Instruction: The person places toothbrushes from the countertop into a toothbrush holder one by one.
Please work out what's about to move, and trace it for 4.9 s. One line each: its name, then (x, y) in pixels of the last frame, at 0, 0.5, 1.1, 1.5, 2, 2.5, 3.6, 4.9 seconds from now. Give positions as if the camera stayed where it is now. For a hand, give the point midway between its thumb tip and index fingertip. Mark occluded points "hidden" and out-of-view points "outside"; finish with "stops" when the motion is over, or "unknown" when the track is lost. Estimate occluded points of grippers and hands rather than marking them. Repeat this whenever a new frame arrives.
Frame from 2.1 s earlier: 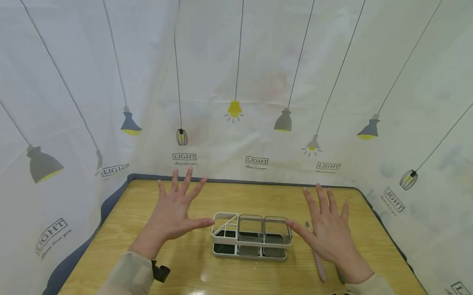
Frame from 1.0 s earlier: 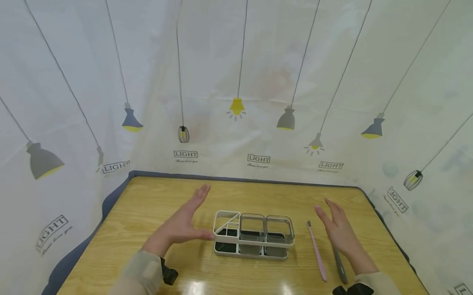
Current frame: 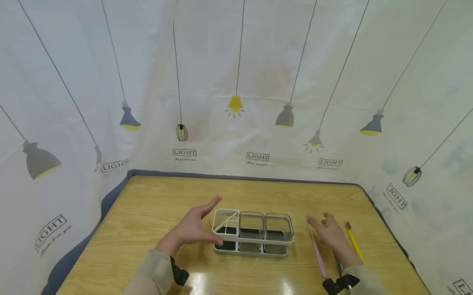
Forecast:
pink toothbrush: (316, 247) (316, 247) (317, 248) (317, 246) (320, 235) (319, 220) (265, 188) (237, 221)
right hand: (313, 211) (309, 224) (309, 225) (313, 224) (314, 210) (316, 196) (267, 169) (235, 206)

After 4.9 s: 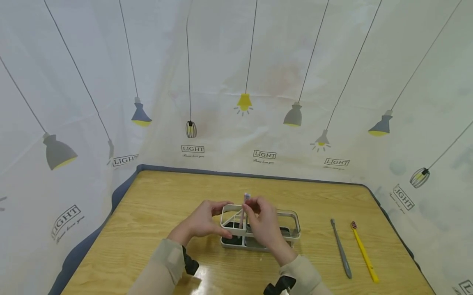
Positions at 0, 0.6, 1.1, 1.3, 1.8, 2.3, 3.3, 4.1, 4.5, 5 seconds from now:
gray toothbrush: (340, 247) (340, 247) (340, 247) (340, 247) (340, 247) (349, 247) (350, 246) (333, 195) (310, 180) (286, 177)
right hand: (243, 202) (247, 204) (285, 196) (308, 194) (333, 216) (332, 225) (335, 222) (323, 176) (304, 164) (283, 164)

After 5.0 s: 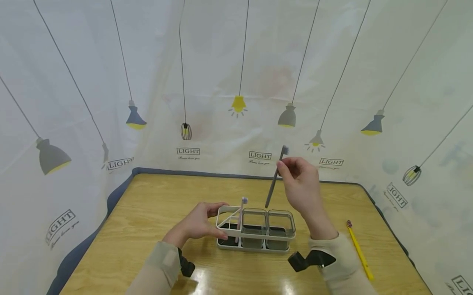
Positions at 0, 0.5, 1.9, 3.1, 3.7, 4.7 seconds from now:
gray toothbrush: (275, 177) (249, 187) (232, 215) (231, 219) stops
right hand: (276, 164) (251, 172) (230, 204) (234, 206) (268, 191) (333, 193)

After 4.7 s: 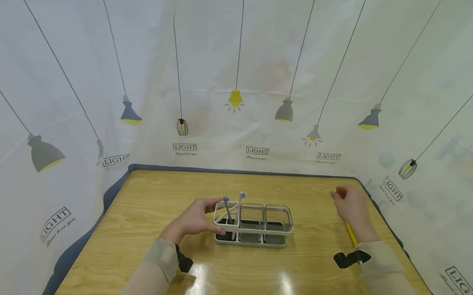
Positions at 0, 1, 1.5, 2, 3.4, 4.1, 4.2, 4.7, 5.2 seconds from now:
yellow toothbrush: (353, 239) (354, 242) (355, 242) (348, 224) (276, 185) (238, 200) (237, 203) (232, 213) (233, 217)

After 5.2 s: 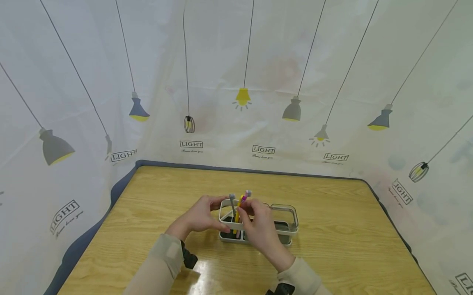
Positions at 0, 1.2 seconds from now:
right hand: (238, 206) (252, 204)

